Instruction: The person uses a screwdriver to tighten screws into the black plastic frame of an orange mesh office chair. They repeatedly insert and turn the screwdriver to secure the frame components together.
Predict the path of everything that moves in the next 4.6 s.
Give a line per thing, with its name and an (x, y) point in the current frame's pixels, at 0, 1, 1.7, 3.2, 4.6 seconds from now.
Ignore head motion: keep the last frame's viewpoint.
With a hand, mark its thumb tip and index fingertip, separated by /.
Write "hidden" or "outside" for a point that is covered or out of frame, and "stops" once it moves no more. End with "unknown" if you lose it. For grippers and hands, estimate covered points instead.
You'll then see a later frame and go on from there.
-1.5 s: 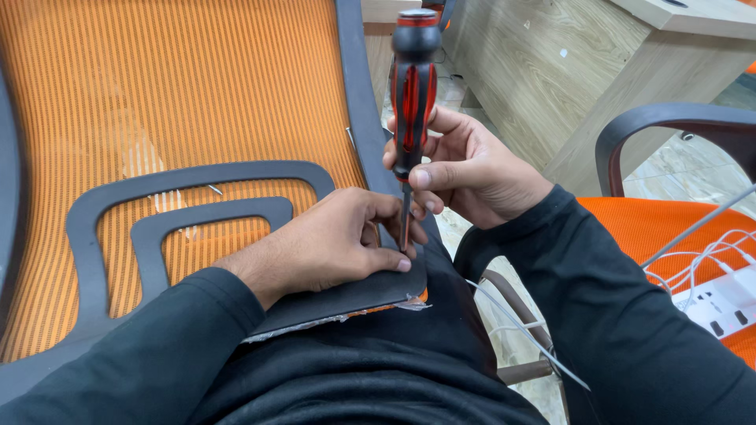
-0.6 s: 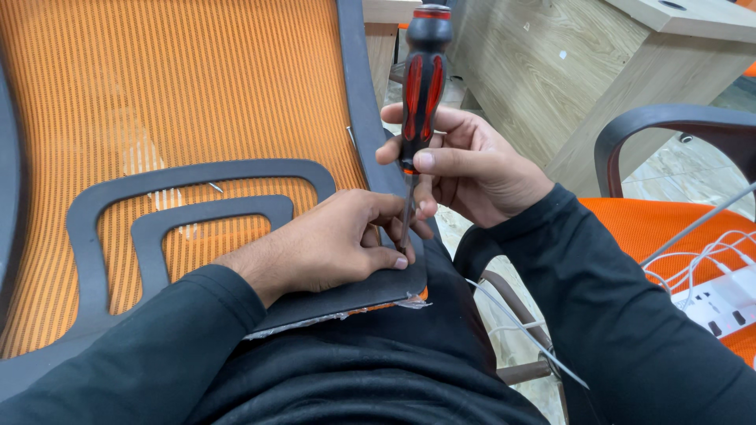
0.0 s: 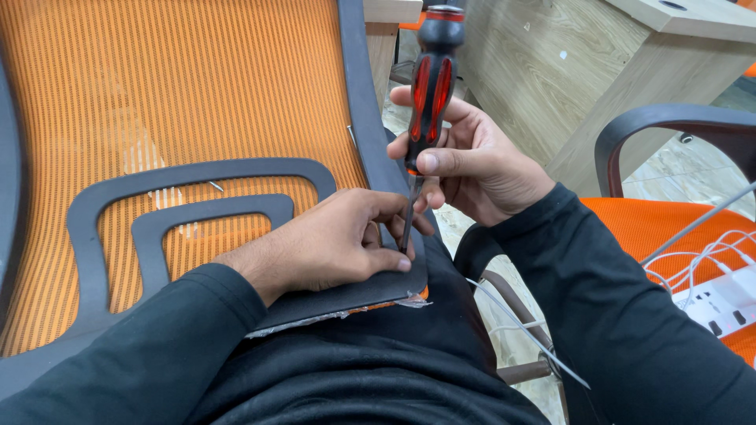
red and black screwdriver: (428, 120) (455, 100) (462, 89) (419, 93) (421, 89)
left hand: (404, 268)/(413, 239) (404, 263)/(406, 242) (405, 211)/(392, 193) (406, 202)/(403, 190) (414, 209)/(399, 197)
right hand: (425, 160)/(396, 91) (447, 101)/(479, 52) (454, 91)/(506, 33) (410, 126)/(414, 84) (400, 132)/(408, 95)

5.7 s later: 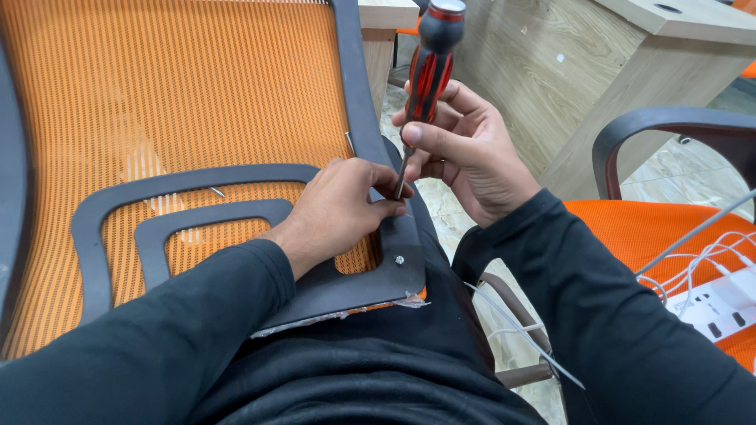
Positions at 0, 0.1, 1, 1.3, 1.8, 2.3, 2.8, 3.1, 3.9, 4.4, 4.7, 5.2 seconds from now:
red and black screwdriver: (423, 98) (424, 98) (445, 93) (464, 102) (493, 92) (523, 93) (465, 114) (491, 105) (485, 110) (476, 112) (472, 111) (453, 105)
small silver screw: (399, 260) (399, 260) (399, 260) (399, 260) (399, 260) (399, 260) hidden hidden (398, 212) stops
left hand: (406, 207)/(406, 195) (406, 207)/(406, 195) (412, 265)/(405, 241) (406, 262)/(413, 256) (421, 302)/(421, 253) (417, 262)/(408, 225) (416, 240)/(404, 222) (406, 229)/(399, 223) (408, 233)/(404, 207) (408, 233)/(401, 208) stops
right hand: (414, 135)/(414, 99) (413, 143)/(409, 96) (413, 115)/(408, 89) (418, 103)/(396, 126) (459, 76)/(431, 117) (508, 62)/(463, 100) (440, 94)/(408, 145) (475, 76)/(425, 128) (464, 84)/(421, 105) (455, 88)/(417, 114) (444, 93)/(412, 116) (444, 103)/(404, 97)

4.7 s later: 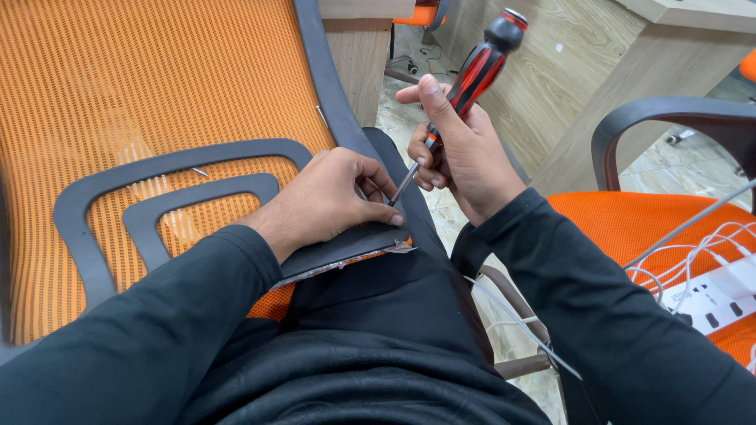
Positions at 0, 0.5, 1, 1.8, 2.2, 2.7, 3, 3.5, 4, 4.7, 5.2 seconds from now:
red and black screwdriver: (461, 99) (441, 93) (423, 91) (407, 89) (397, 92) (400, 93) (404, 93) (407, 92) (405, 92) (394, 91) (396, 93)
right hand: (432, 79)/(400, 105) (431, 90)/(392, 86) (409, 128)/(405, 60) (404, 132)/(402, 77) (407, 132)/(402, 79) (406, 133)/(402, 85) (394, 137)/(396, 87) (396, 139)/(399, 86) (396, 137)/(397, 82) (403, 132)/(398, 85) (404, 131)/(396, 84)

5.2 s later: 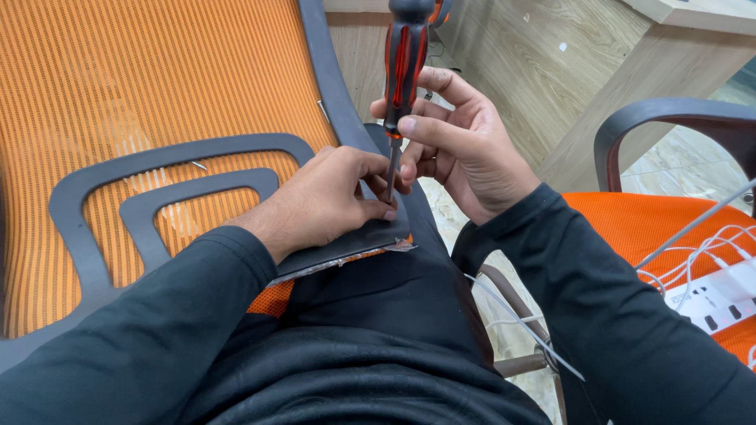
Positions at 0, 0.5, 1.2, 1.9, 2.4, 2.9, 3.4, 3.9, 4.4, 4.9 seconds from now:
red and black screwdriver: (402, 87) (400, 83) (438, 76) (418, 150) (406, 150) (404, 153) (400, 155) (401, 161) (422, 132) (455, 90)
orange mesh chair backrest with black frame: (170, 131) (168, 129) (168, 131) (169, 130) (169, 129) (170, 131) (167, 130) (166, 133) (190, 142) (185, 141)
small silver screw: (389, 203) (388, 203) hidden hidden hidden hidden hidden (402, 232) stops
left hand: (391, 214)/(396, 194) (386, 211)/(398, 188) (389, 214)/(402, 184) (386, 217)/(403, 187) (387, 217)/(396, 193) (387, 208)/(400, 196) (397, 213)/(399, 194) (393, 267)/(403, 214) (423, 283)/(436, 230) (383, 190)/(375, 155)
right hand: (409, 127)/(402, 78) (408, 125)/(403, 71) (441, 100)/(449, 58) (409, 145)/(409, 139) (398, 155)/(397, 142) (393, 159)/(394, 144) (392, 161)/(390, 147) (390, 167)/(391, 154) (406, 137)/(412, 124) (457, 74)/(461, 59)

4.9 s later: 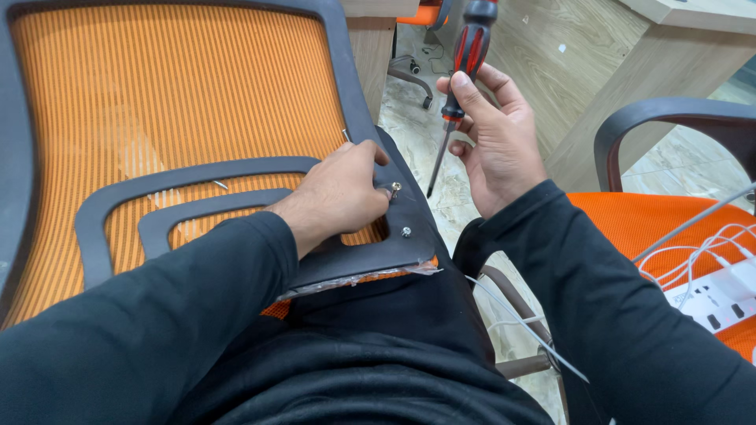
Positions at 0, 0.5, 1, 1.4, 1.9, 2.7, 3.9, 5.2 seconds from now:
red and black screwdriver: (458, 94) (452, 86) (446, 83) (443, 86) (413, 88) (415, 87) (415, 88) (397, 90)
left hand: (389, 193)/(380, 159) (402, 200)/(389, 190) (405, 201)/(388, 186) (403, 200)/(389, 188) (417, 184)/(398, 181) (405, 179)/(404, 171) (408, 180)/(408, 171) (403, 195)/(395, 188)
right hand: (460, 79)/(464, 65) (462, 73)/(466, 55) (454, 75)/(464, 48) (448, 77)/(457, 50) (402, 114)/(424, 63) (396, 118)/(410, 76) (394, 122)/(413, 61) (386, 136)/(392, 78)

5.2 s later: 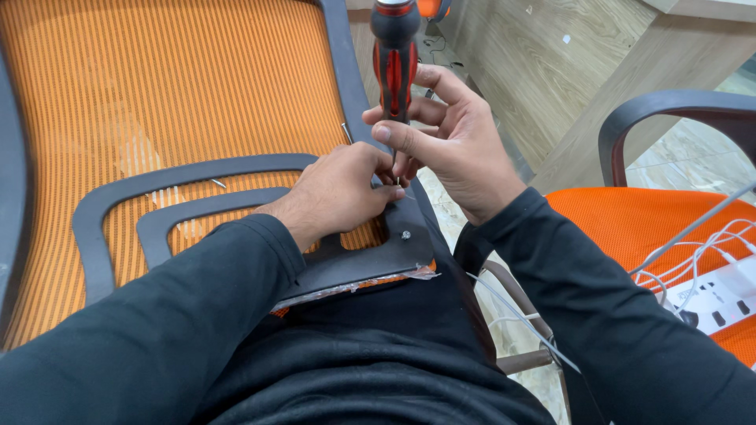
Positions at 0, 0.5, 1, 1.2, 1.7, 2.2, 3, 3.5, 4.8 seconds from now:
red and black screwdriver: (395, 90) (417, 81) (420, 83) (418, 87) (436, 80) (433, 84) (416, 84) stops
left hand: (402, 195)/(394, 188) (401, 193)/(395, 184) (402, 232)/(376, 201) (400, 292)/(369, 251) (410, 288)/(369, 246) (330, 140)/(322, 142) (395, 196)/(400, 192) (400, 199)/(390, 191) (402, 199)/(396, 186)
right hand: (383, 135)/(389, 78) (406, 107)/(403, 73) (406, 108)/(413, 68) (403, 109)/(413, 65) (418, 96)/(436, 48) (415, 103)/(425, 66) (412, 115)/(417, 79) (412, 112)/(418, 86) (415, 104)/(414, 74)

